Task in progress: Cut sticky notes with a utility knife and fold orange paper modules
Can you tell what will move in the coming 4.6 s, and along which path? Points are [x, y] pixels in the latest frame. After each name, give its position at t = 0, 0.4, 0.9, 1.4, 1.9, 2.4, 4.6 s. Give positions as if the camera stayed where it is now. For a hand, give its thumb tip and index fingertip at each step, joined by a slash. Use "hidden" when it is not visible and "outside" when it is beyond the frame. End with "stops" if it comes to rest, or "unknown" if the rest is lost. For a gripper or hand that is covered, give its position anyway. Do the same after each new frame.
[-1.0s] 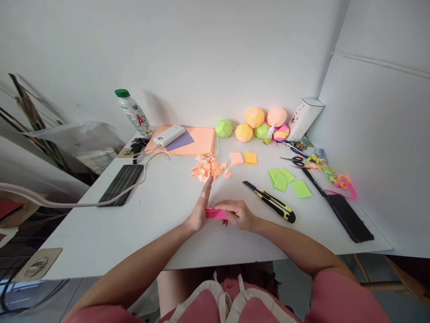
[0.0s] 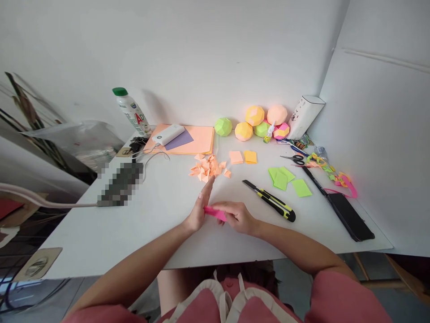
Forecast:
pink sticky note stack: [216, 213] [262, 161] [264, 155] [265, 155] [265, 155] [262, 155] [266, 157]
left hand: [201, 192]/[214, 178] [207, 195]/[208, 179] [207, 192]/[212, 181] [199, 189]/[231, 200] [206, 194]/[236, 209] [190, 184]/[221, 190] [208, 194]/[234, 205]
right hand: [223, 213]/[209, 209] [264, 165]/[261, 157] [270, 156]/[271, 155] [207, 227]/[204, 233] [215, 224]/[213, 232] [259, 163]/[258, 160] [211, 221]/[211, 236]

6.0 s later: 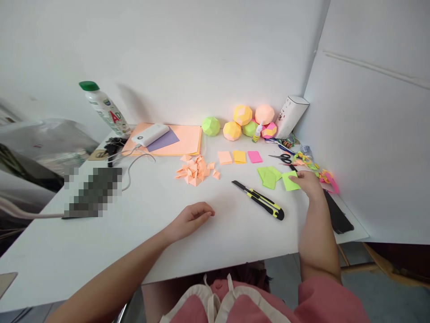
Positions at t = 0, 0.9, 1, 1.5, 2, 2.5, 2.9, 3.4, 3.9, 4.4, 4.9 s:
green sticky notes: [277, 179] [267, 174] [267, 174] [264, 167] [213, 204] [207, 204] [205, 209] [207, 205] [205, 206] [202, 204] [206, 204]
left hand: [211, 216]/[214, 218] [211, 215]/[214, 218] [211, 215]/[214, 218] [210, 211]/[214, 209] [210, 206]/[214, 203] [209, 214]/[211, 195] [211, 214]/[210, 190] [209, 209]/[213, 200] [200, 200]/[215, 196] [203, 199]/[212, 195] [208, 203]/[209, 195]
right hand: [287, 177]/[290, 179] [263, 180]/[273, 170] [263, 180]/[272, 170] [267, 171]/[265, 164] [225, 202]/[219, 185] [222, 202]/[213, 194] [220, 206]/[207, 198] [224, 201]/[214, 200] [221, 205]/[211, 201] [220, 207]/[210, 204] [219, 209]/[217, 211]

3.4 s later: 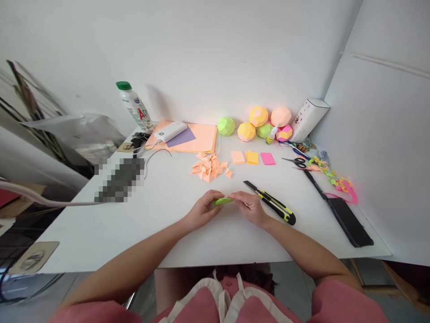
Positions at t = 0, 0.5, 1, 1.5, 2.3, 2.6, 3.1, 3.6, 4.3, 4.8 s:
left hand: [221, 207]/[225, 198] [214, 197]/[228, 194] [217, 196]/[224, 193] [221, 200]/[222, 193] [215, 195]/[218, 192] [219, 200]/[225, 196] [221, 206]/[224, 192] [221, 207]/[224, 199] [222, 209]/[223, 200] [220, 205]/[219, 201]
right hand: [236, 200]/[227, 198] [234, 203]/[224, 199] [232, 205]/[223, 202] [231, 207]/[229, 209] [239, 210]/[238, 213] [246, 204]/[244, 205] [233, 204]/[228, 203] [229, 207]/[221, 205] [232, 209]/[220, 199] unknown

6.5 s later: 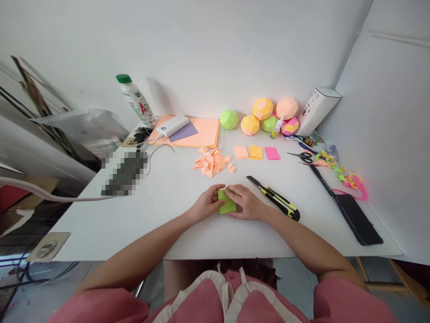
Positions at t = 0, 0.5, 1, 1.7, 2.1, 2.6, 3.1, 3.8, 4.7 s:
green sticky notes: [226, 203] [229, 198] [230, 198] [234, 195] [232, 195] [227, 190] stops
black and yellow utility knife: [276, 198] [276, 198] [276, 198] [276, 198] [276, 198] [273, 190] [269, 198] [266, 200] [266, 201]
left hand: [227, 200]/[226, 187] [223, 204]/[227, 193] [227, 208]/[228, 199] [231, 199]/[228, 201] [232, 203]/[229, 199] [230, 198]/[227, 189] [225, 193]/[227, 187] [229, 198]/[224, 193] [220, 191]/[225, 190]
right hand: [227, 215]/[223, 192] [230, 209]/[224, 190] [231, 209]/[227, 187] [233, 204]/[228, 187] [263, 192]/[262, 181] [278, 197]/[272, 193] [263, 204]/[261, 196] [261, 208]/[256, 197] [261, 207]/[256, 199]

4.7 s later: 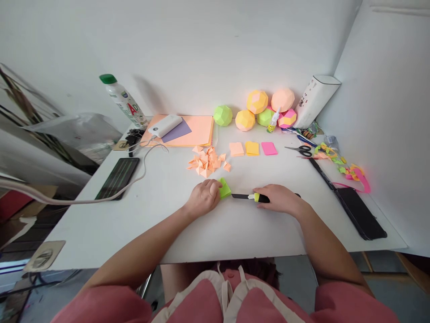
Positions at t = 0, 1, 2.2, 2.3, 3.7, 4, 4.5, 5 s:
black and yellow utility knife: [263, 198] [264, 198] [263, 199] [262, 199] [250, 206] [249, 206] [250, 206] [247, 203]
left hand: [215, 191]/[220, 189] [225, 196]/[220, 190] [224, 196]/[220, 190] [224, 196]/[220, 190] [220, 191]/[219, 195] stops
right hand: [259, 205]/[253, 196] [260, 205]/[253, 193] [258, 204]/[253, 194] [258, 204]/[253, 194] [250, 213]/[249, 203] [249, 213]/[247, 200] [249, 211]/[248, 197] [248, 208]/[246, 194]

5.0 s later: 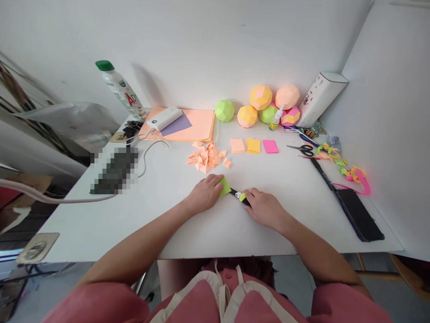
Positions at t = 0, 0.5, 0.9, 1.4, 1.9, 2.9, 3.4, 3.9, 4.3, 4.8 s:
black and yellow utility knife: [247, 201] [249, 198] [246, 193] [245, 193] [243, 190] [256, 188] [258, 195] stops
right hand: [247, 206]/[246, 192] [247, 202]/[246, 189] [246, 198]/[246, 184] [243, 195]/[243, 182] [243, 194]/[243, 182] [256, 192]/[252, 180] [257, 198]/[249, 188] [260, 200]/[250, 192] stops

